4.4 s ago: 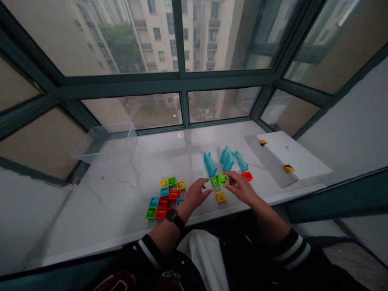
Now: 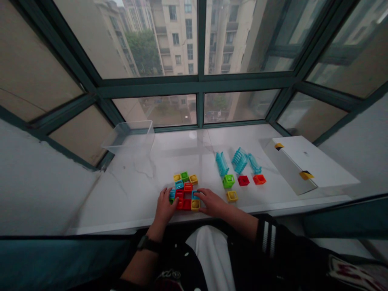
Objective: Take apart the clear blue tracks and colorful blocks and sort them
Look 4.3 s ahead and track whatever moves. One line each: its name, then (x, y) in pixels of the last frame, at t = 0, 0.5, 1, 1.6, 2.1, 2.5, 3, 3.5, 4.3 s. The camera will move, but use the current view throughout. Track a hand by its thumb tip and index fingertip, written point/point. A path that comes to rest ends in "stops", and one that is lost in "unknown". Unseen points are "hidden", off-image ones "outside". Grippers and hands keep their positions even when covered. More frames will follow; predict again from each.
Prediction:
yellow block: (195, 205) (195, 205) (197, 202) (207, 188) (201, 187) (210, 187) (230, 189) (244, 190) (234, 192)
left hand: (177, 196)/(172, 188) (195, 195)/(196, 187) (193, 194)/(196, 188) (197, 195)/(197, 184) (202, 193)/(198, 184) (205, 194)/(203, 185) (225, 201)/(221, 186) (228, 203)/(227, 192) (231, 202)/(229, 192)
right hand: (200, 211)/(193, 196) (201, 208)/(196, 196) (202, 209)/(198, 205) (211, 192)/(211, 189) (206, 193)/(204, 179) (209, 192)/(207, 180) (231, 197)/(229, 184) (244, 198)/(242, 187) (235, 200)/(232, 190)

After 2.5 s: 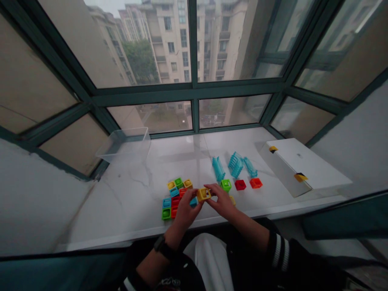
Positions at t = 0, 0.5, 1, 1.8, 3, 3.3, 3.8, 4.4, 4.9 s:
yellow block: (205, 194) (226, 194) (241, 194) (232, 197) stops
blue block: (193, 202) (193, 202) (193, 202) (193, 202) (193, 202) (193, 202) (193, 200) (197, 191) (196, 193)
left hand: (202, 201)/(199, 191) (223, 207)/(218, 192) (226, 209)/(225, 197) (228, 208)/(226, 197) (171, 198)/(170, 193) (178, 198)/(179, 191) (184, 199)/(187, 193) (184, 196)/(186, 189) (191, 193)/(192, 188)
right hand: (206, 198)/(203, 186) (228, 202)/(225, 189) (241, 203)/(238, 191) (233, 205)/(229, 195) (221, 190)/(217, 186) (198, 206)/(193, 192) (197, 205)/(193, 196) (201, 195)/(200, 188) (202, 199)/(199, 185)

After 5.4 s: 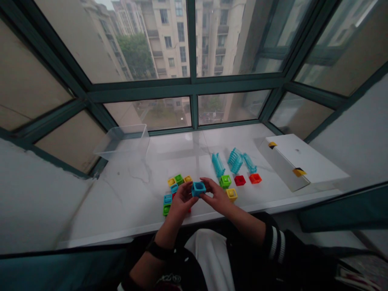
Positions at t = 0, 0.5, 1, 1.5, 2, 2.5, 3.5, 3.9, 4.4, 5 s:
blue block: (199, 188) (206, 187) (252, 181) (245, 193) stops
dark red block: (186, 206) (186, 206) (186, 206) (186, 206) (186, 206) (186, 206) (192, 207) (193, 208) (197, 196) (198, 192)
left hand: (197, 198)/(191, 183) (202, 198)/(195, 183) (181, 199)/(179, 190) (180, 200)/(179, 193) (180, 200)/(180, 193) (180, 201)/(180, 194) (184, 203)/(187, 196) (182, 205)/(187, 202) (183, 204)/(187, 200) (199, 200)/(193, 186)
right hand: (199, 195)/(199, 179) (205, 197)/(205, 177) (251, 187)/(253, 174) (244, 198)/(244, 187) (244, 199)/(242, 187) (245, 194)/(245, 184) (197, 214)/(191, 200) (196, 214)/(194, 206) (201, 203)/(198, 194) (203, 200)/(198, 188)

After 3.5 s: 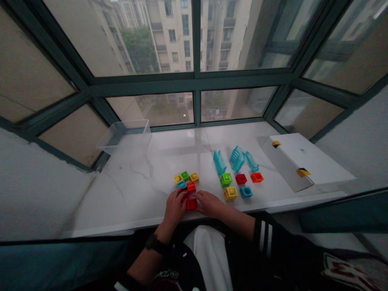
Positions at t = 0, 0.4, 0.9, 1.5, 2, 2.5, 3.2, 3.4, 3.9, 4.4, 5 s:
dark red block: (192, 204) (193, 204) (197, 193) (198, 189) (201, 190) (203, 188) (249, 176) (254, 176) (246, 175) (243, 176) (241, 176)
left hand: (184, 199)/(188, 192) (182, 201)/(187, 198) (183, 201)/(187, 196) (199, 197)/(193, 183) (199, 199)/(195, 184) (199, 197)/(195, 185) (194, 203)/(196, 192) (189, 203)/(193, 192) (189, 203)/(192, 195) unknown
right hand: (196, 211)/(191, 197) (196, 210)/(194, 203) (201, 200)/(199, 191) (203, 197)/(198, 185) (202, 196)/(199, 182) (201, 199)/(201, 177) (245, 181)/(248, 168) (251, 180)/(256, 169) (244, 178)/(248, 168) (240, 180)/(245, 169) (239, 181)/(240, 171)

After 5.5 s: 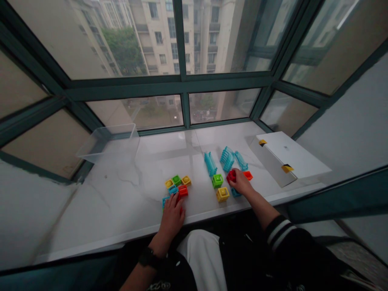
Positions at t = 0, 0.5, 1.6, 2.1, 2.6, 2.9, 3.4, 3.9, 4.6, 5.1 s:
orange block: (183, 191) (183, 191) (183, 191) (183, 191) (185, 190) (186, 190) (187, 195) (187, 203) (188, 191) (193, 190)
left hand: (182, 209)/(184, 200) (182, 209)/(184, 199) (183, 211)/(184, 197) (164, 209)/(166, 198) (168, 210)/(171, 199) (181, 209)/(178, 194) (178, 215)/(180, 197) (178, 212)/(176, 197) (188, 201)/(184, 189) (188, 200)/(187, 191)
right hand: (230, 181)/(231, 171) (230, 180)/(230, 171) (236, 179)/(237, 168) (211, 185)/(205, 178) (194, 206)/(186, 192) (192, 206)/(185, 193) (193, 199)/(188, 196) (192, 203)/(189, 203) (192, 200)/(192, 189) (195, 197)/(194, 186)

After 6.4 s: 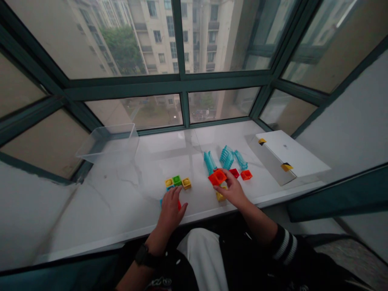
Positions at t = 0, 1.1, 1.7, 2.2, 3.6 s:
orange block: (218, 177) (248, 173) stops
left hand: (185, 202)/(183, 188) (179, 206)/(176, 195) stops
right hand: (214, 186)/(217, 169) (246, 175)/(249, 167) (244, 176)/(246, 175) (244, 176)/(248, 176) (197, 191)/(190, 180)

